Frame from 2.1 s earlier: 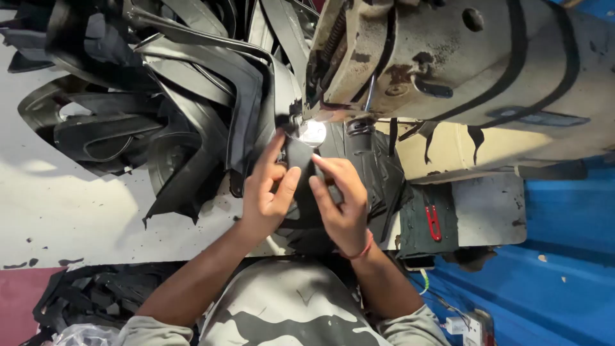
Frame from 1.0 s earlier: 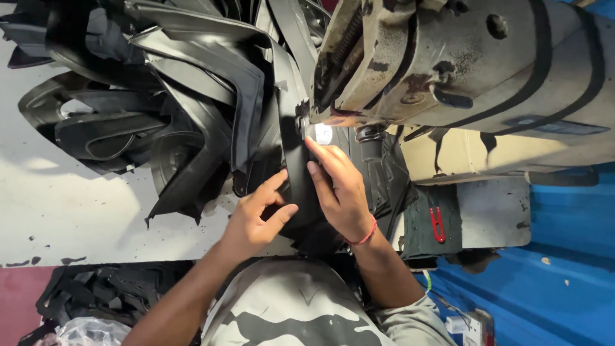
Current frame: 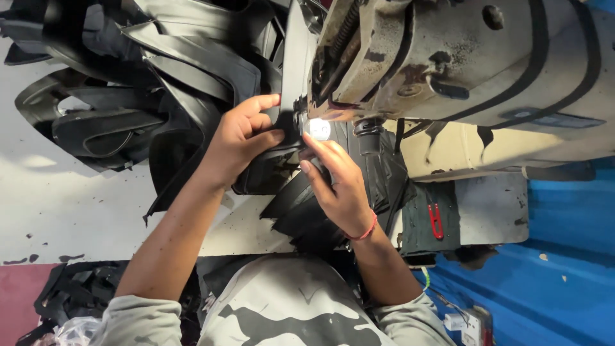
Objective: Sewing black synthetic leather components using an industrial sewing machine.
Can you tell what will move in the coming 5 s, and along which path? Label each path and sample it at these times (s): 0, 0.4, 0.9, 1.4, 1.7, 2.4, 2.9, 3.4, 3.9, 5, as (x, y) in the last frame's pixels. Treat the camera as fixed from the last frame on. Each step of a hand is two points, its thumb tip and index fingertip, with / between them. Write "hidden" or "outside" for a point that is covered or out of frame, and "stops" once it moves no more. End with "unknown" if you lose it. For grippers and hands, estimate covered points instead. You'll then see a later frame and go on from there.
black V-shaped synthetic leather piece: (289, 132) (283, 124) (289, 120) (287, 95) (288, 86) (265, 75) stops
black V-shaped synthetic leather piece: hidden hidden hidden hidden hidden (309, 169) (293, 182) (300, 190) (292, 164) (282, 130)
left hand: (279, 133)/(280, 99) (284, 147)/(277, 125) (288, 160)/(282, 136) (290, 182)/(281, 152) (288, 158)/(283, 130) (296, 158)/(282, 118) (284, 134)/(276, 99) (288, 204)/(281, 167) (280, 172)/(284, 133) (291, 154)/(277, 121)
right hand: (304, 165)/(303, 133) (303, 168)/(309, 131) (304, 164)/(306, 131) (322, 149)/(321, 138) (328, 159)/(333, 131) (308, 185)/(314, 168) (306, 163)/(307, 130) stops

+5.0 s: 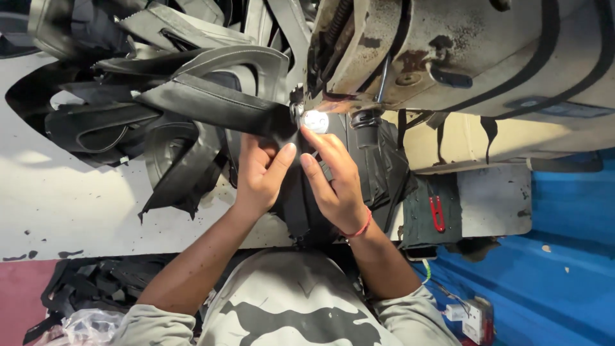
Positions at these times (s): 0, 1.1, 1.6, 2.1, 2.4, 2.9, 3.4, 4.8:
black V-shaped synthetic leather piece: (280, 123) (278, 115) (284, 110) (276, 111) (281, 117) (276, 120) (276, 90) (277, 59)
left hand: (289, 148)/(274, 114) (286, 143)/(277, 111) (286, 131)/(284, 122) (283, 138)/(282, 115) (290, 149)/(283, 162) (285, 159)/(279, 140) (284, 190)/(272, 155) (319, 191)/(321, 179)

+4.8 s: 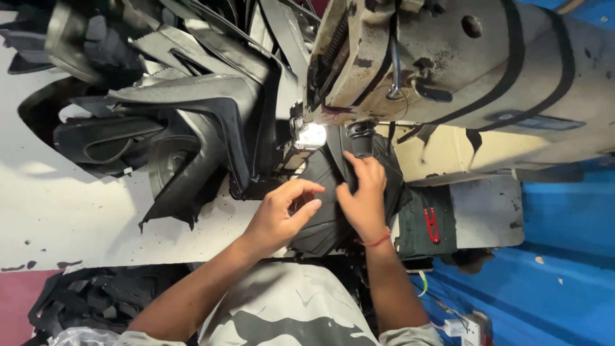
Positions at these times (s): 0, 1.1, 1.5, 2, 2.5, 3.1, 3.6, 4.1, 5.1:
black V-shaped synthetic leather piece: (333, 187) (321, 199) (305, 191) (295, 204) (295, 202) (284, 176) (284, 137) (277, 133) (280, 103)
left hand: (317, 206)/(319, 194) (317, 190)/(313, 166) (294, 195)/(279, 161) (284, 175)/(276, 140) (283, 209)/(278, 180) (275, 177)/(280, 145) (272, 132)/(278, 109) (279, 160)/(266, 141) (284, 171)/(275, 139)
right hand: (345, 183)/(349, 154) (336, 189)/(342, 172) (314, 193)/(321, 162) (302, 177)/(299, 150) (303, 172)/(299, 143) (300, 173)/(299, 144) (300, 168)/(298, 139) (297, 174)/(298, 141) (318, 180)/(332, 146)

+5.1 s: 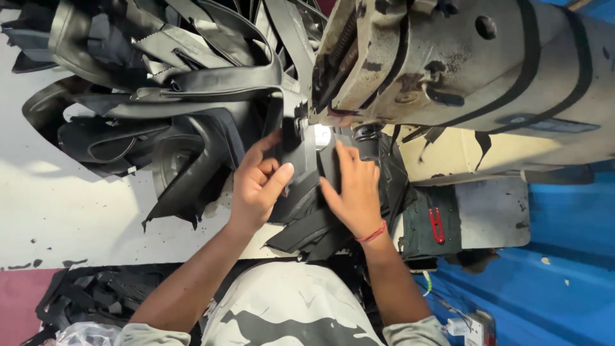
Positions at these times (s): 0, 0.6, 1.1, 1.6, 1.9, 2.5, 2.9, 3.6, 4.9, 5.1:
black V-shaped synthetic leather piece: (286, 98) (265, 83) (265, 83) (265, 83) (265, 83) (265, 83) hidden hidden hidden hidden
black V-shaped synthetic leather piece: hidden (312, 188) (302, 204) (300, 201) (294, 186) (289, 143) (283, 130) (281, 133) (295, 63) (295, 63)
black V-shaped synthetic leather piece: hidden hidden hidden hidden hidden hidden hidden hidden (338, 204) (311, 190)
left hand: (289, 167)/(280, 135) (303, 180)/(294, 141) (287, 159)/(292, 159) (285, 189)/(278, 161) (283, 192)/(278, 153) (277, 143)/(284, 117) (281, 145)/(271, 109) (288, 173)/(272, 148) (309, 184)/(310, 172) (297, 181)/(292, 159)
right hand: (323, 177)/(338, 143) (306, 206)/(320, 186) (310, 171)/(307, 145) (306, 170)/(305, 140) (306, 165)/(304, 138) (309, 163)/(303, 137) (307, 167)/(305, 137) (304, 174)/(303, 143) (330, 199)/(343, 184) (319, 194)/(328, 170)

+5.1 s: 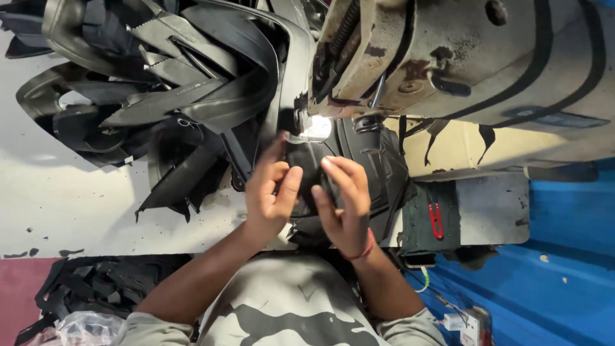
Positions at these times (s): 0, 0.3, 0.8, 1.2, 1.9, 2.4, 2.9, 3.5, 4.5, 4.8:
black V-shaped synthetic leather piece: (309, 183) (299, 197) (296, 197) (293, 183) (290, 131) (281, 121) (284, 119) (285, 85) (269, 65) (269, 65)
black V-shaped synthetic leather piece: hidden hidden hidden hidden hidden hidden hidden hidden (307, 178) (303, 198)
left hand: (296, 174)/(291, 151) (289, 158)/(282, 123) (287, 175)/(277, 141) (280, 191)/(278, 154) (277, 128)/(278, 98) (285, 146)/(271, 121) (284, 177)/(277, 152) (283, 166)/(281, 153) (305, 173)/(310, 165) (287, 162)/(283, 137)
right hand: (318, 187)/(327, 162) (308, 171)/(307, 141) (308, 163)/(304, 134) (307, 161)/(305, 131) (305, 159)/(305, 131) (305, 159)/(307, 129) (303, 161)/(302, 133) (325, 156)/(328, 137) (317, 185)/(317, 176) (309, 173)/(310, 147)

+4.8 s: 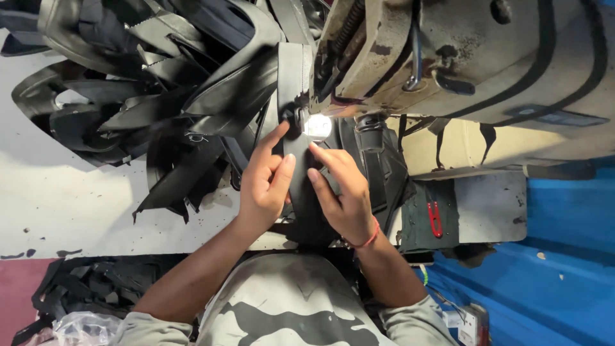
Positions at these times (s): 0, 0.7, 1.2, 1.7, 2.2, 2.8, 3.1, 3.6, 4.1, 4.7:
black V-shaped synthetic leather piece: (305, 197) (299, 194) (295, 172) (292, 139) (284, 125) (285, 122) (287, 104) (293, 73) (297, 39) (297, 36)
left hand: (288, 161)/(285, 136) (287, 165)/(280, 136) (281, 174)/(282, 140) (282, 136)/(287, 112) (285, 141)/(272, 107) (282, 157)/(277, 137) (289, 199)/(282, 168) (283, 162)/(279, 132) (290, 140)/(278, 108) (321, 190)/(323, 181)
right hand: (311, 172)/(313, 146) (307, 162)/(306, 132) (308, 159)/(307, 132) (310, 159)/(306, 133) (311, 159)/(310, 131) (303, 168)/(306, 134) (307, 164)/(307, 136) (305, 161)/(304, 132) (291, 189)/(298, 152) (365, 162)/(376, 140)

